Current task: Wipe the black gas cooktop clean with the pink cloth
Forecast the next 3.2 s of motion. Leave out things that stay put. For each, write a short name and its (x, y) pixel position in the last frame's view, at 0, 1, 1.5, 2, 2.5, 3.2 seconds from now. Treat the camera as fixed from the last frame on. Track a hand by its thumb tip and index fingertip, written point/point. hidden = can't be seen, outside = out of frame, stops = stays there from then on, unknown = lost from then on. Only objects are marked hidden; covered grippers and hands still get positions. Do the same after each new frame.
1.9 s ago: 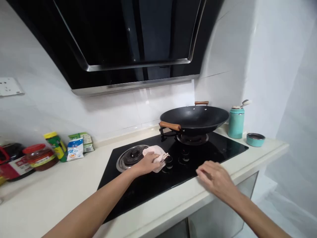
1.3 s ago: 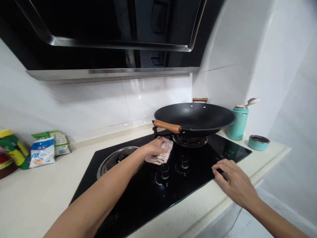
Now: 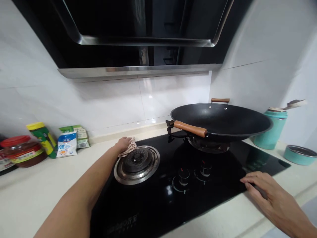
pink cloth: hidden (111, 200) (160, 188) (162, 150) (167, 190) (151, 208)
right hand: (246, 187)/(242, 182) (241, 186)/(239, 180) (238, 187)/(237, 180) (243, 186)/(239, 181) stops

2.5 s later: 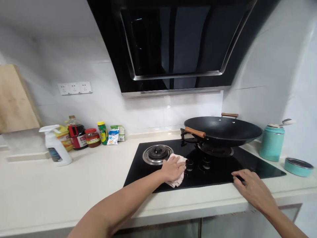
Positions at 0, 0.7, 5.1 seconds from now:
pink cloth: (177, 170) (166, 178) (132, 167)
left hand: (184, 167)/(185, 163) (171, 173)/(174, 169) (134, 163)/(137, 158)

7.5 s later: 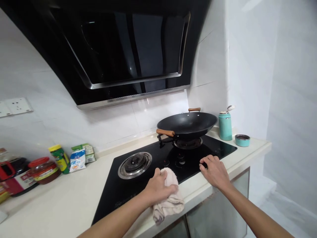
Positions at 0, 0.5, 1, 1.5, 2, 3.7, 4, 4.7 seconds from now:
pink cloth: (168, 196) (180, 183) (179, 177) (179, 177) (140, 198) (166, 160) (162, 158) (182, 152)
left hand: (176, 187)/(169, 177) (176, 179)/(177, 169) (123, 209)/(129, 204) (107, 221)/(110, 212) (112, 225)/(112, 212) (110, 225)/(110, 214) unknown
right hand: (201, 163)/(201, 164) (178, 174)/(179, 169) (172, 174)/(171, 163) (172, 174)/(172, 167) (137, 198)/(132, 190) (173, 165)/(171, 161) (171, 161)/(167, 157) (184, 155)/(187, 152)

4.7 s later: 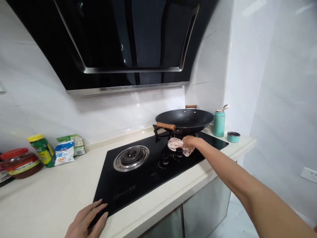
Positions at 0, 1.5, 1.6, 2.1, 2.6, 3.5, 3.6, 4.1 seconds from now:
pink cloth: (179, 146) (147, 197) (174, 181) (199, 171) (127, 215) (112, 197) (108, 202) (123, 199)
left hand: (106, 216)/(106, 207) (103, 209)/(105, 203) (106, 211)/(106, 203) (109, 213)/(110, 201) (99, 213)/(105, 200) (95, 210)/(97, 193) (94, 211)/(99, 194) (132, 200)/(122, 183)
right hand: (182, 150)/(184, 147) (150, 200)/(148, 190) (177, 181)/(175, 175) (193, 168)/(197, 165) (128, 206)/(122, 192) (98, 220)/(96, 203) (93, 229)/(92, 205) (202, 188)/(201, 192)

